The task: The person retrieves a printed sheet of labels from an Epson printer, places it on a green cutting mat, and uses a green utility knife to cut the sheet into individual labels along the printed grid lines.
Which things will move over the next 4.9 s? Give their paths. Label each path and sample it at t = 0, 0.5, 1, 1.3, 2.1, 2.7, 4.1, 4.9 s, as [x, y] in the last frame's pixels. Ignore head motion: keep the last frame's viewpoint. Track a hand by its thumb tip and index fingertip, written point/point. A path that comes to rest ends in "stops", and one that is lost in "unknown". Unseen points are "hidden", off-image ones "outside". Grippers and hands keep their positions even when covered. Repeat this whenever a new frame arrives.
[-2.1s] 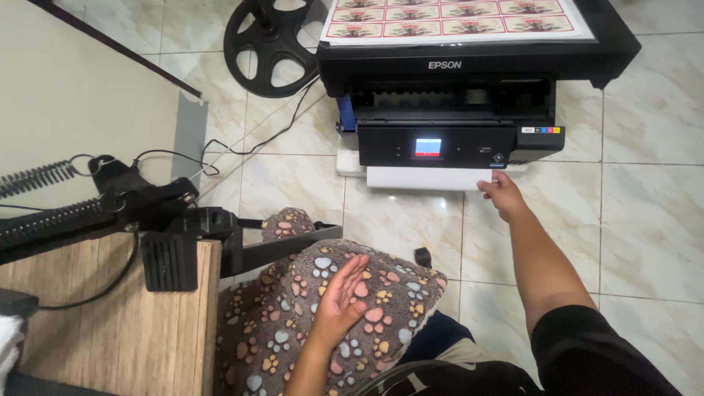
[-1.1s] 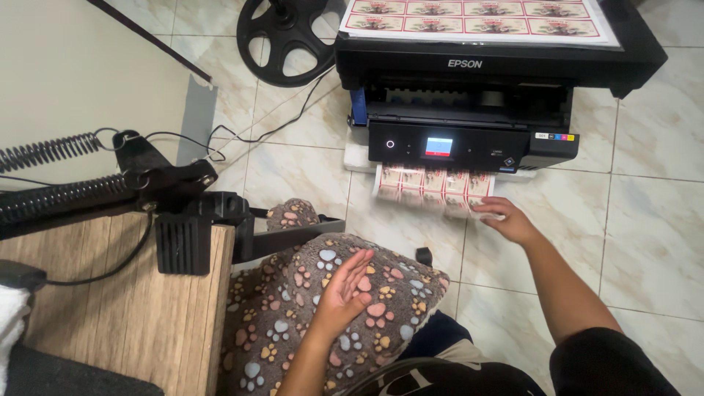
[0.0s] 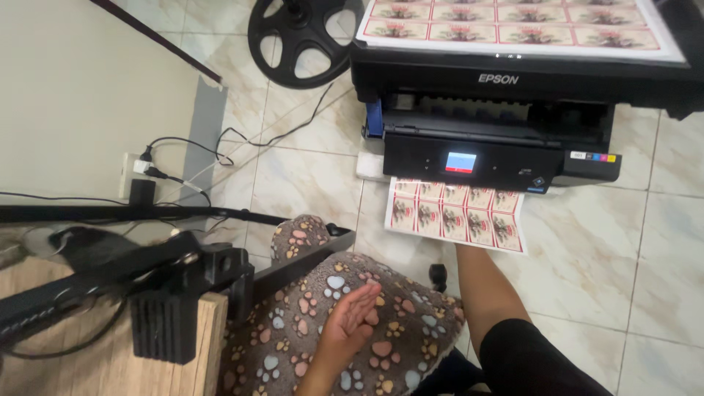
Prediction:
glossy printout with pink-red labels: [455, 215] [459, 184] [443, 209] [443, 209] [440, 217] [435, 216] [399, 388] hidden
black printer output tray: hidden hidden [434, 243] [415, 244] [415, 244] [415, 244] [415, 244] hidden
left hand: [371, 331]/[369, 288] [372, 325]/[368, 287] [370, 320]/[365, 285] [368, 323]/[365, 285] [373, 317]/[369, 280] [369, 310]/[366, 273] outside/[351, 387] unknown
right hand: [464, 186]/[457, 178] [463, 184]/[459, 184] [449, 233]/[441, 234] [444, 246]/[434, 254] [434, 262]/[429, 235] [427, 269]/[423, 244] [455, 366]/[436, 362] outside

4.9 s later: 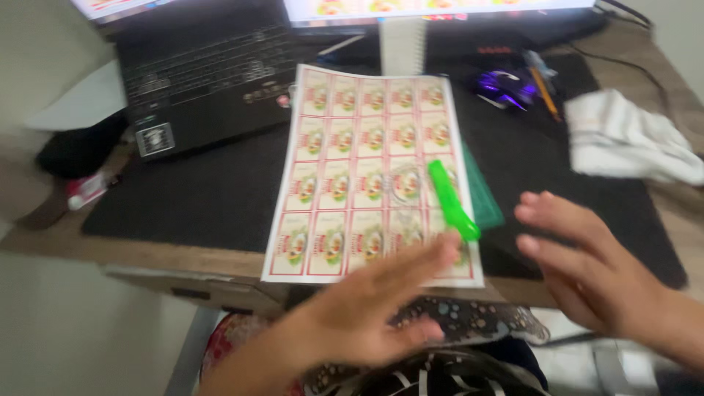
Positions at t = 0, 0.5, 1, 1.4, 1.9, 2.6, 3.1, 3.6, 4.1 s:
sheet of Jerico food labels: [372, 171] [372, 171] [372, 171] [372, 171] [372, 171] [355, 157] [348, 146] [346, 155] [275, 159]
green utility knife: [453, 201] [453, 201] [429, 178] [416, 106] [408, 97] [405, 178] [403, 208] [400, 213] [441, 141]
clear plastic set square with protractor: [405, 189] [405, 189] [405, 189] [405, 189] [405, 189] [382, 185] [377, 192] [381, 198] [395, 154]
left hand: [440, 328]/[447, 253] [343, 158]/[353, 117] [339, 178]/[351, 130] [338, 171]/[353, 146] [330, 174]/[343, 136] [288, 114]/[282, 106] [271, 94]/[274, 87] [277, 145]/[285, 130] [237, 84]/[250, 75]
right hand: [549, 256]/[525, 237] [400, 150]/[410, 142] [425, 194]/[435, 179] [430, 114]/[417, 98] [407, 134]/[409, 130] [408, 178]/[401, 166] [389, 195]/[399, 186] [399, 200]/[391, 188] [410, 163]/[430, 139]

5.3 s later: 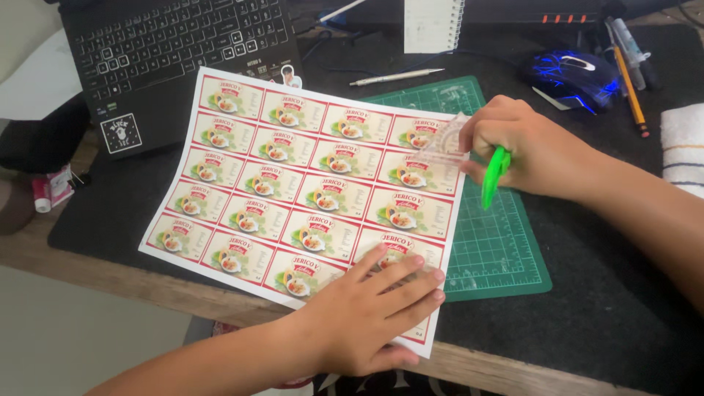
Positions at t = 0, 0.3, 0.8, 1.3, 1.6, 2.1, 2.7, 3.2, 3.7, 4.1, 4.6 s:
sheet of Jerico food labels: [308, 198] [309, 191] [303, 203] [322, 205] [319, 202] [292, 180] [320, 112] [322, 105] [346, 103] stops
green utility knife: [495, 177] [475, 182] [474, 178] [471, 171] [468, 158] [474, 133] [540, 65] [514, 85] [492, 163] [424, 177] [518, 116]
clear plastic set square with protractor: [445, 143] [447, 152] [431, 160] [440, 162] [437, 176] [443, 173] [477, 138] [448, 136] [434, 163] [424, 192] [425, 190]
left hand: [409, 359]/[434, 298] [412, 352]/[431, 310] [374, 378]/[398, 350] [207, 213]/[161, 191] [193, 193]/[162, 177] [131, 139]/[113, 129] [245, 32]/[230, 16] [408, 248]/[398, 175] [376, 190]/[355, 134] [410, 250]/[406, 235] [424, 229]/[434, 177]
right hand: [466, 177]/[503, 160] [469, 189]/[489, 164] [473, 179]/[495, 166] [478, 186]/[493, 172] [471, 184]/[492, 161] [478, 183]/[495, 158] [497, 129]/[512, 109] [477, 139]/[468, 114] [488, 171]/[461, 152] [446, 171]/[411, 153] [540, 121]/[510, 99]

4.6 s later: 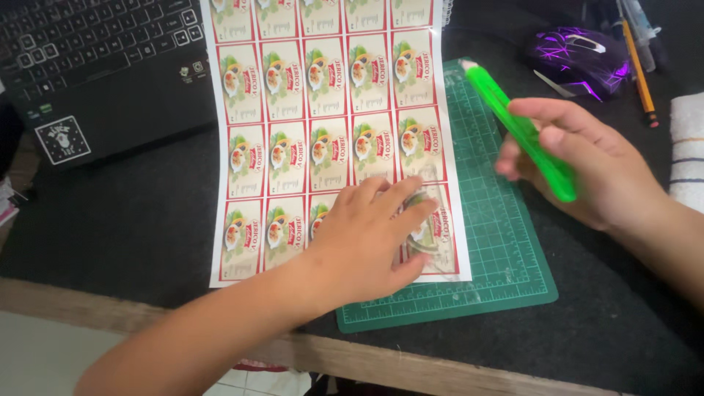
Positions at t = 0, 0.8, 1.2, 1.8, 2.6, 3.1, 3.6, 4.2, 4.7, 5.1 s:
green utility knife: [521, 132] [571, 155] [566, 153] [566, 155] [566, 156] [571, 176] [572, 193] [548, 241] [540, 235] [544, 232]
left hand: [424, 262]/[433, 204] [438, 263]/[435, 198] [438, 262]/[437, 196] [439, 262]/[438, 196] [442, 263]/[440, 193] [444, 263]/[440, 190] stops
right hand: [549, 140]/[510, 112] [575, 143]/[542, 140] [560, 141]/[524, 130] [557, 143]/[522, 132] [561, 145]/[526, 128] [528, 169]/[534, 145] [517, 189]/[513, 161] [495, 234]/[498, 199] [490, 229]/[493, 193] [490, 226]/[493, 192]

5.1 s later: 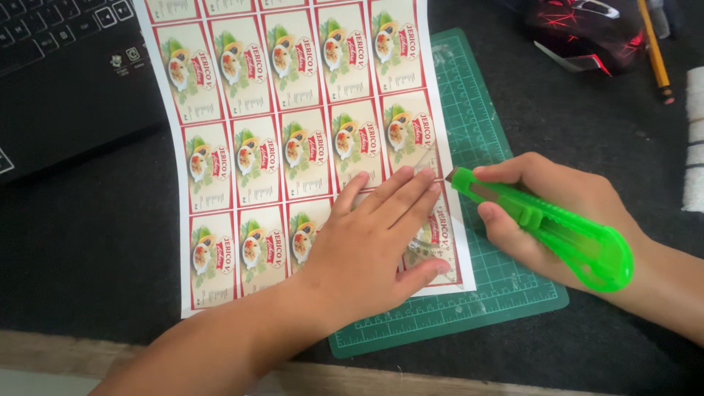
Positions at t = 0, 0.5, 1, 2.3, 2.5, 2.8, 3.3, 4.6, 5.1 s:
green utility knife: [542, 223] [535, 234] [518, 255] [537, 395] [537, 395] [553, 295] [513, 321] [533, 307] [536, 309]
clear plastic set square with protractor: [431, 229] [433, 230] [433, 227] [430, 229] [430, 230] [430, 234] [392, 252] [394, 263] [398, 260]
left hand: [441, 266]/[434, 185] [444, 269]/[436, 186] [447, 264]/[436, 183] [442, 265]/[432, 186] [440, 264]/[431, 186] [439, 269]/[430, 189] [390, 293]/[396, 217] [403, 305]/[409, 235] [405, 305]/[408, 234]
right hand: [485, 218]/[486, 180] [476, 230]/[484, 185] [478, 244]/[483, 199] [491, 364]/[492, 310] [497, 369]/[497, 317] [509, 286]/[507, 233] [489, 316]/[478, 297] [496, 299]/[504, 282] [501, 304]/[508, 286]

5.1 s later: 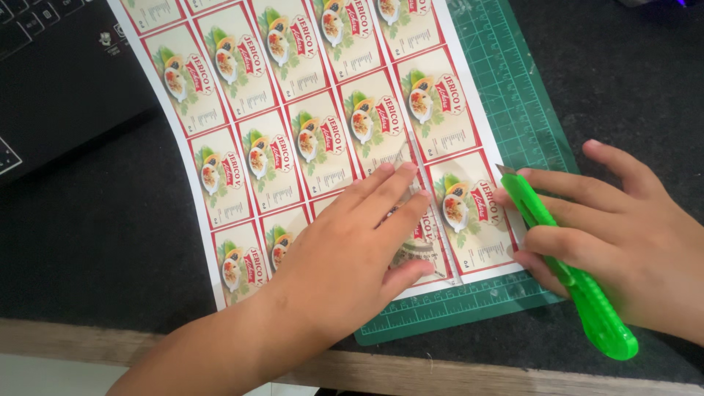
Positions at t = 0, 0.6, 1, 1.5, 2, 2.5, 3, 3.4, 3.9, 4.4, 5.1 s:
green utility knife: [567, 262] [564, 261] [564, 261] [563, 262] [565, 260] [536, 216] [523, 219] [521, 220] [503, 226] [505, 260] [541, 357]
left hand: [427, 270]/[424, 198] [431, 267]/[428, 196] [435, 271]/[423, 193] [433, 270]/[425, 196] [435, 268]/[423, 191] [431, 273]/[414, 190] [431, 271]/[414, 188] [431, 270]/[415, 186] [435, 270]/[415, 182] [434, 270]/[411, 186] [428, 272]/[408, 186]
right hand: [528, 261]/[535, 241] [524, 260]/[533, 242] [524, 260]/[530, 241] [523, 260]/[532, 242] [529, 264]/[538, 238] [479, 212]/[469, 157] [468, 219]/[461, 158] [467, 218]/[458, 157] [449, 217]/[442, 164] [460, 251]/[452, 195] [505, 341]/[480, 279]

